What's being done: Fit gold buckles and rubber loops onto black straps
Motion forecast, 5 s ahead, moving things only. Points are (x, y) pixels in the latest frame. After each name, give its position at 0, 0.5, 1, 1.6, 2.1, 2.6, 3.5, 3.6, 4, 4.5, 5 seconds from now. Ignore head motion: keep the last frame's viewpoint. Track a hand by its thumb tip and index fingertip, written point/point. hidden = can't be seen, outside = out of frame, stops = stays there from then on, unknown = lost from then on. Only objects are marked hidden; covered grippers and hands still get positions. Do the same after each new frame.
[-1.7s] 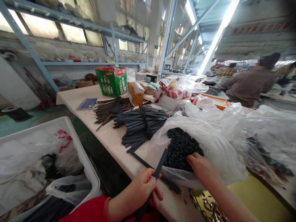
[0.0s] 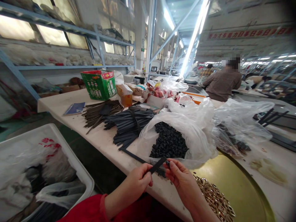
black strap: (148, 175) (149, 177) (148, 181) (149, 187) (149, 202) (154, 208) (165, 194) (162, 188) (162, 191) (156, 192) (157, 201)
black rubber loop: (167, 163) (162, 177) (159, 180) (166, 182) (159, 199) (163, 205) hidden hidden hidden hidden hidden
left hand: (150, 174)/(155, 176) (160, 178)/(162, 179) (156, 181)/(155, 185) (155, 185)/(152, 195) (155, 203)/(155, 216) (157, 209)/outside (168, 192)/(166, 196) (166, 189)/(163, 194) (163, 192)/(161, 197) (167, 194)/(165, 197) (163, 202)/(161, 212)
right hand: (170, 162)/(168, 161) (165, 174)/(163, 176) (160, 184)/(159, 188) (168, 184)/(166, 190) (161, 195)/(162, 206) (163, 208)/(160, 202) (172, 196)/(169, 197) (185, 183)/(182, 183) (190, 167)/(185, 169) (166, 198)/(167, 201) (175, 195)/(172, 190)

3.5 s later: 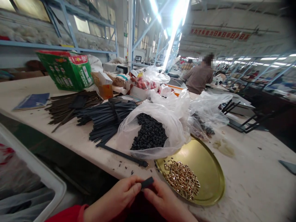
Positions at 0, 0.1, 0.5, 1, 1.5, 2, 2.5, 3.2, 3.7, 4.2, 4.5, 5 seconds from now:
black strap: (141, 186) (138, 181) (139, 183) (131, 186) (132, 195) (139, 190) (140, 193) (142, 192) (135, 163) (134, 162) (135, 167) (135, 173)
gold buckle: hidden hidden hidden (144, 189) (145, 187) (147, 182) (137, 195) (140, 193) hidden hidden hidden hidden
black rubber loop: hidden hidden hidden hidden hidden hidden hidden hidden hidden (152, 147) (145, 166) (145, 169)
left hand: (143, 184)/(143, 187) (142, 181)/(140, 186) (140, 184)/(138, 189) (142, 186)/(140, 189) (138, 195)/(136, 205) (139, 194)/(138, 206) (138, 199)/(135, 199) (141, 198)/(134, 201) (137, 165)/(138, 168) (138, 161)/(136, 166) (140, 166)/(139, 172) (138, 174)/(139, 180)
right hand: (148, 186)/(146, 187) (162, 170)/(159, 171) (167, 155)/(163, 157) (140, 191)/(142, 193) (149, 186)/(148, 180) (148, 183)/(149, 185) (145, 188)/(141, 194) (144, 190)/(140, 196) (155, 143)/(152, 144) (151, 146)/(153, 147) (148, 162)/(149, 167) (147, 170)/(149, 166)

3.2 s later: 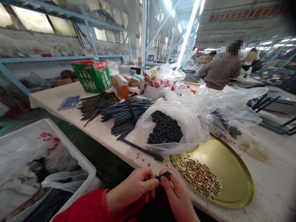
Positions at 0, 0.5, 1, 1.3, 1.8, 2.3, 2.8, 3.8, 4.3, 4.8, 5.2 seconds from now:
black strap: (161, 177) (153, 154) (152, 153) (154, 155) (153, 161) (153, 168) (154, 173) (149, 175) (156, 184) (156, 194) (156, 195)
gold buckle: (159, 178) hidden hidden hidden hidden hidden hidden (156, 174) (169, 180) (168, 191) (169, 192)
black rubber loop: hidden hidden (168, 141) (164, 155) (163, 158) (160, 164) (159, 171) (152, 174) (157, 184) (156, 195) (158, 194)
left hand: (160, 181)/(154, 184) (155, 155)/(155, 158) (155, 151)/(154, 156) (158, 155)/(157, 160) (157, 162)/(158, 167) (155, 169)/(154, 177) (157, 175)/(161, 177) (155, 176)/(153, 174) (157, 189)/(159, 184) (154, 203)/(164, 191) (157, 195)/(156, 206)
right hand: (162, 176)/(159, 180) (171, 137)/(168, 138) (167, 139)/(169, 141) (167, 151)/(166, 157) (165, 158)/(166, 157) (163, 163)/(163, 167) (162, 168)/(162, 167) (157, 173)/(161, 180) (158, 179)/(160, 184) (159, 189)/(158, 192) (160, 187)/(158, 190)

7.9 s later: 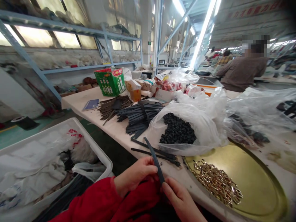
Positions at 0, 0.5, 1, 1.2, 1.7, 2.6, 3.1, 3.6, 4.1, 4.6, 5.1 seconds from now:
black strap: (156, 162) (145, 164) (158, 169) (151, 164) (156, 163) (172, 171) (171, 165) (175, 163) (170, 161) (169, 172) (172, 173)
black rubber loop: hidden hidden hidden hidden (182, 133) (177, 169) hidden hidden hidden hidden hidden
gold buckle: hidden hidden hidden hidden hidden hidden hidden hidden (176, 169) (178, 177) hidden
left hand: (160, 170)/(160, 166) (131, 134)/(131, 131) (161, 171)/(161, 180) (161, 154)/(162, 161) (165, 153)/(170, 155) (172, 170)/(170, 179) (173, 164)/(171, 173) (176, 161)/(176, 169) (174, 165)/(174, 168) (175, 179)/(172, 181) (176, 176)/(172, 182)
right hand: (161, 183)/(162, 194) (165, 193)/(164, 205) (172, 158)/(172, 165) (182, 137)/(183, 140) (181, 135)/(183, 137) (179, 168)/(178, 167) (193, 168)/(192, 165) (206, 160)/(203, 164) (176, 173)/(172, 177) (174, 184)/(176, 170) (175, 183)/(175, 183)

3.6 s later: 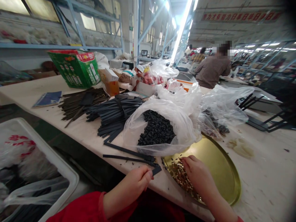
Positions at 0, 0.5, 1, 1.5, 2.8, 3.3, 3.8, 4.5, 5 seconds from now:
black strap: (152, 173) (145, 173) (143, 190) (146, 190) (151, 198) (153, 196) (144, 161) (144, 156) (142, 170)
gold buckle: hidden (152, 183) (153, 194) hidden (146, 198) (149, 194) hidden hidden hidden
black rubber loop: hidden hidden hidden hidden hidden hidden hidden (154, 150) (151, 165)
left hand: (153, 171)/(153, 180) (149, 178)/(150, 180) (149, 199)/(145, 202) (151, 196)/(145, 205) (150, 204)/(144, 205) (152, 200)/(144, 201) (146, 163)/(146, 165) (147, 155)/(146, 158) (143, 173)/(143, 176)
right hand: (183, 162)/(180, 165) (151, 189)/(147, 193) (147, 207)/(152, 183) (149, 203)/(150, 203) (153, 196)/(148, 200) (153, 195)/(151, 199) (165, 139)/(162, 140) (154, 151)/(156, 152) (152, 169)/(154, 161)

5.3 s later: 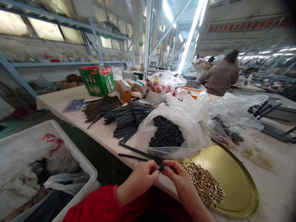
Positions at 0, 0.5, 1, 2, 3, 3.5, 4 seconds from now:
black strap: (156, 166) (157, 175) (162, 173) (159, 181) (161, 202) (161, 204) (161, 199)
gold buckle: hidden hidden (157, 172) (171, 179) (172, 201) hidden hidden
black rubber loop: (161, 167) (161, 175) (159, 176) (161, 181) (163, 202) (163, 202) (163, 197)
left hand: (158, 171)/(157, 175) (159, 177)/(159, 182) (157, 177)/(160, 172) (161, 186)/(162, 181) (160, 207)/(167, 198) (161, 209)/outside (160, 199)/(160, 211)
right hand: (164, 168)/(164, 164) (163, 175)/(160, 172) (164, 174)/(160, 173) (163, 176)/(164, 180) (165, 199)/(160, 198) (166, 201)/(161, 197) (166, 198)/(160, 194)

